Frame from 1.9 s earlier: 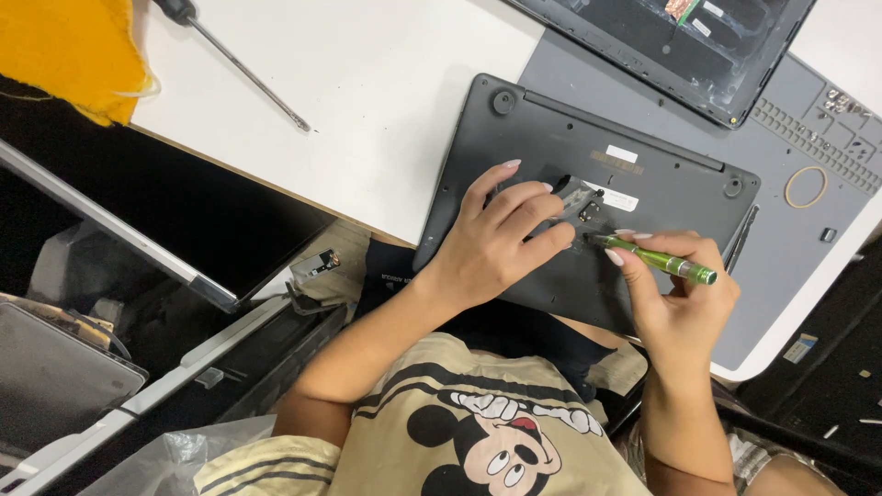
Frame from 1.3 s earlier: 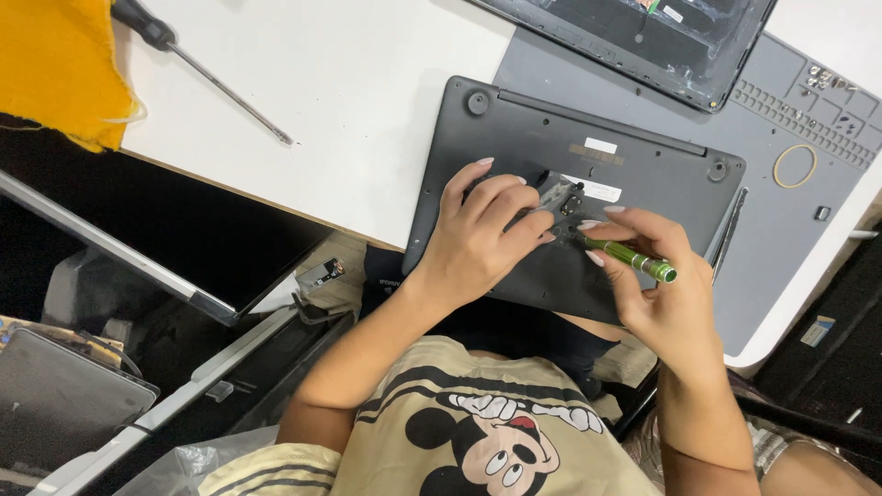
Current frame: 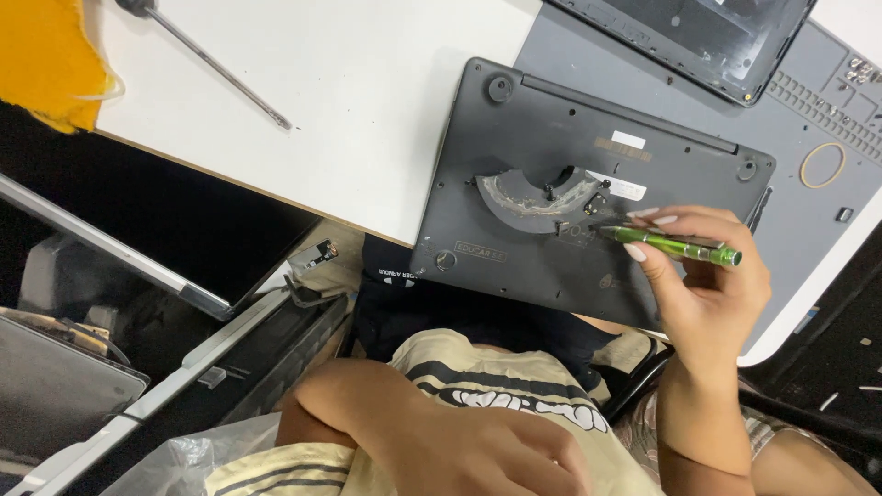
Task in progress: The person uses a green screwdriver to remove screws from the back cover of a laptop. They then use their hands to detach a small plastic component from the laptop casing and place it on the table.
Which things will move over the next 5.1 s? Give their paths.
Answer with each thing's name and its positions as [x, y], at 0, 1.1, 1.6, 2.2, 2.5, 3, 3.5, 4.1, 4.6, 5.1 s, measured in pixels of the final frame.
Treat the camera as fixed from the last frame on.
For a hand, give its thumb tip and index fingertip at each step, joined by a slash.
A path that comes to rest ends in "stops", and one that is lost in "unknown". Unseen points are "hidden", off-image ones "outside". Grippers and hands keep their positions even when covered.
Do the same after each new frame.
green screwdriver: [671, 244] [661, 248] [662, 264] [663, 290] [667, 277] [661, 252] [650, 247] [650, 241] [657, 265] [659, 268]
left hand: outside [569, 346]/[631, 335] [672, 299]/[705, 309] [677, 305]/[699, 300] [685, 306]/[689, 297] [689, 280]/[704, 258] [666, 285]/[705, 263] [662, 277]/[689, 247] [661, 314]/[688, 287] [667, 318]/[694, 290]
right hand: [633, 241]/[668, 228] [612, 235]/[625, 236] [611, 240]/[608, 233] [652, 280]/[625, 259] [660, 289]/[612, 241] [654, 251]/[631, 234] [639, 234]/[644, 242] [618, 265]/[634, 225] [641, 245]/[626, 248] [633, 250]/[626, 250]

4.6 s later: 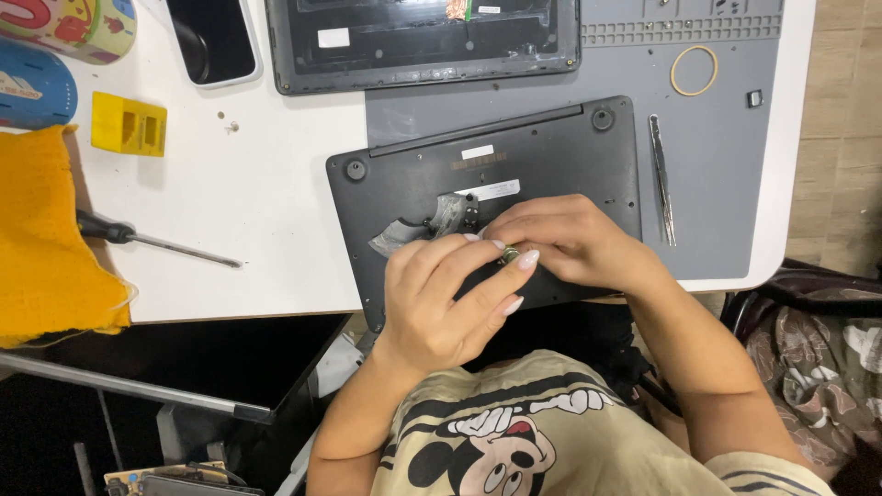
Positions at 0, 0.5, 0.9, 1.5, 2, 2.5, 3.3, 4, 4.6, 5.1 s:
green screwdriver: [507, 254] [515, 254] [499, 237] [498, 260] [493, 258] [499, 250] [601, 212] [635, 109] [603, 133] [567, 136]
left hand: [512, 296]/[528, 263] [522, 297]/[540, 262] [495, 282]/[511, 250] [496, 310]/[515, 277] [490, 305]/[505, 270] [505, 294]/[515, 259] [469, 297]/[475, 280] [477, 275]/[475, 263] [487, 273]/[479, 258] [487, 271]/[477, 255]
right hand: [502, 239]/[486, 248] [501, 245]/[494, 247] [485, 268]/[493, 227] [504, 248]/[476, 252] [489, 249]/[478, 245] [480, 253]/[481, 242] [572, 218]/[582, 196] [629, 110]/[632, 102] [596, 142]/[611, 120] [548, 140]/[559, 119]

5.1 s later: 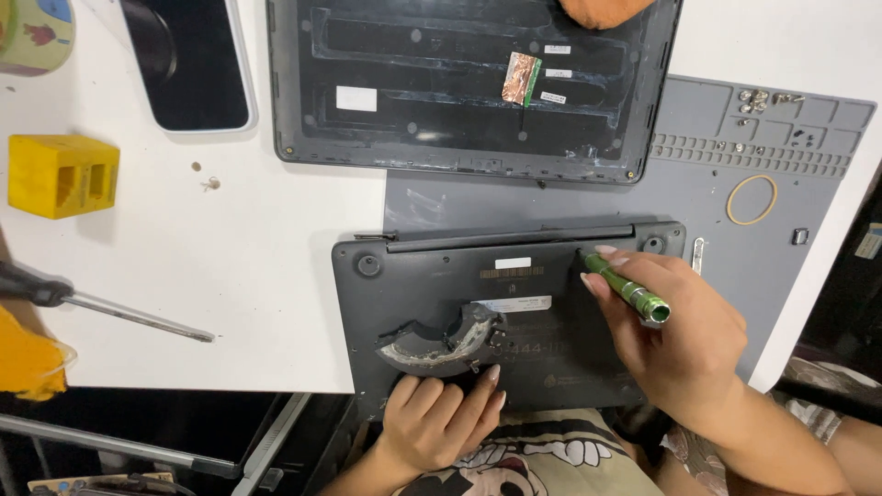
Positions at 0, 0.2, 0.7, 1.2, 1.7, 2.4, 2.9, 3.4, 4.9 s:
left hand: [503, 395]/[494, 373] [501, 436]/[495, 411] [661, 363]/[725, 368] [674, 352]/[709, 342] [664, 360]/[722, 347] [671, 341]/[672, 322] [680, 369]/[732, 358] [673, 349]/[678, 340] [683, 362]/[677, 349]
right hand: [598, 280]/[618, 265] [602, 279]/[604, 269] [628, 257]/[616, 266] [580, 257]/[591, 259] [589, 266]/[575, 262] [577, 262]/[573, 262] [594, 276]/[576, 286] [566, 282]/[564, 285] [512, 276]/[548, 278]

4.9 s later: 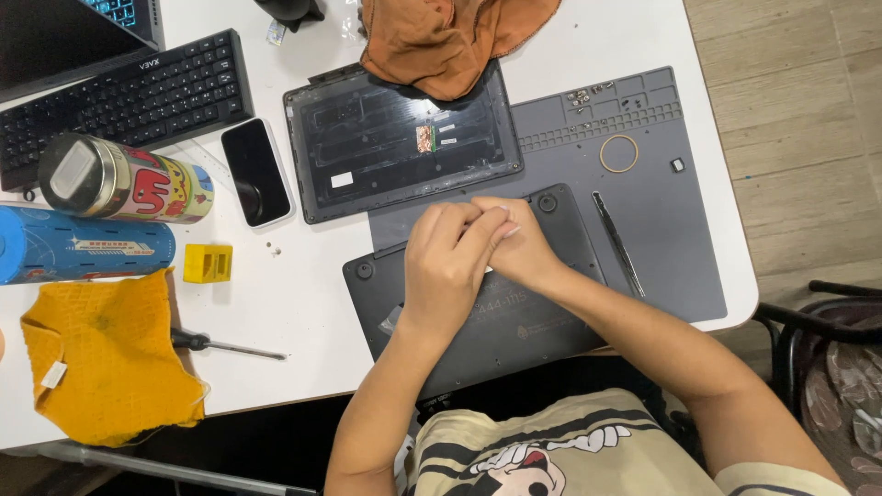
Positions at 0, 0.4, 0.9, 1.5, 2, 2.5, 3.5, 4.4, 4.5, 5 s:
green screwdriver: hidden hidden [496, 226] [479, 218] [505, 221] [512, 219] [526, 211] [526, 202] [522, 205] [516, 212]
left hand: [507, 219]/[501, 213] [500, 226]/[501, 214] [506, 231]/[486, 220] [471, 247]/[465, 213] [420, 287]/[418, 277] [388, 327]/[392, 325] stops
right hand: [457, 245]/[481, 238] [473, 254]/[503, 241] [462, 245]/[484, 240] [449, 226]/[469, 241] [513, 214]/[536, 220] [525, 227]/[541, 211] [532, 225]/[558, 206] [520, 205]/[540, 204] [524, 210]/[537, 204] [520, 224]/[516, 201]

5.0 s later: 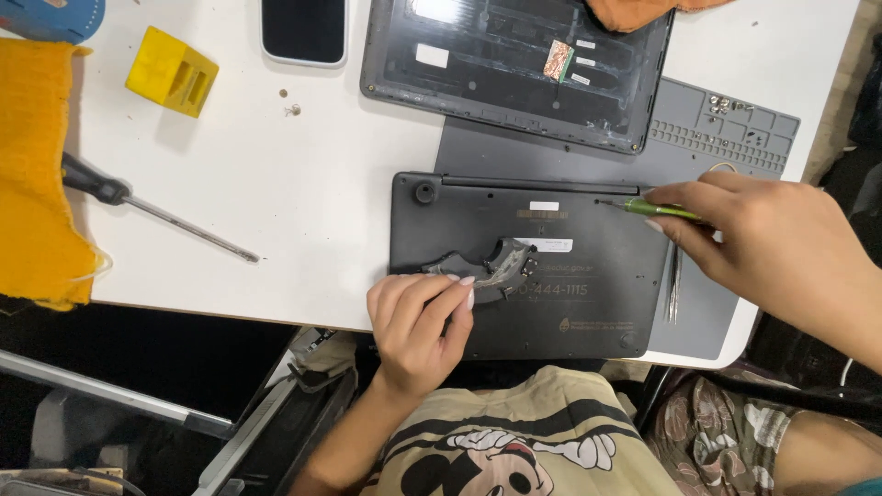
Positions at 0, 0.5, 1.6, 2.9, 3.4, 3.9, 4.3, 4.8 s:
green screwdriver: [659, 209] [702, 219] [660, 211] hidden hidden hidden hidden hidden
left hand: [466, 287]/[471, 285] [459, 285]/[454, 270] [462, 278]/[456, 269] [741, 219]/[760, 207] [733, 243]/[758, 217] [741, 253]/[759, 215] [732, 255]/[748, 214] [726, 270]/[746, 235]
right hand: [662, 226]/[659, 196] [701, 222]/[686, 214] [634, 211]/[648, 206] [594, 215]/[621, 194] [571, 215]/[587, 215] [548, 188]/[562, 201] [572, 201]/[585, 180] [561, 163]/[552, 165]

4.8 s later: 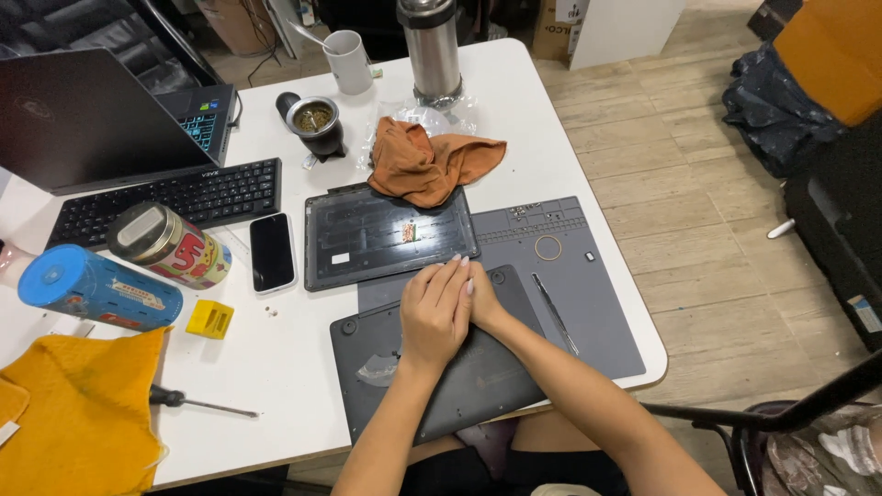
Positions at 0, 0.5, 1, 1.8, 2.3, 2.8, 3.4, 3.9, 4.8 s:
green screwdriver: hidden hidden hidden hidden [459, 282] [461, 267] [472, 284] [482, 281] [466, 281]
left hand: [469, 281]/[467, 261] [465, 282]/[464, 265] [465, 285]/[463, 271] [459, 284]/[457, 268] [441, 280]/[445, 270] [453, 270]/[448, 267] [412, 358]/[388, 336] stops
right hand: [441, 283]/[441, 287] [442, 279]/[453, 290] [445, 280]/[466, 297] [443, 284]/[463, 300] [460, 312]/[467, 305] [455, 277]/[470, 271] [474, 282]/[495, 291] [468, 293]/[490, 271] [469, 281]/[492, 286]

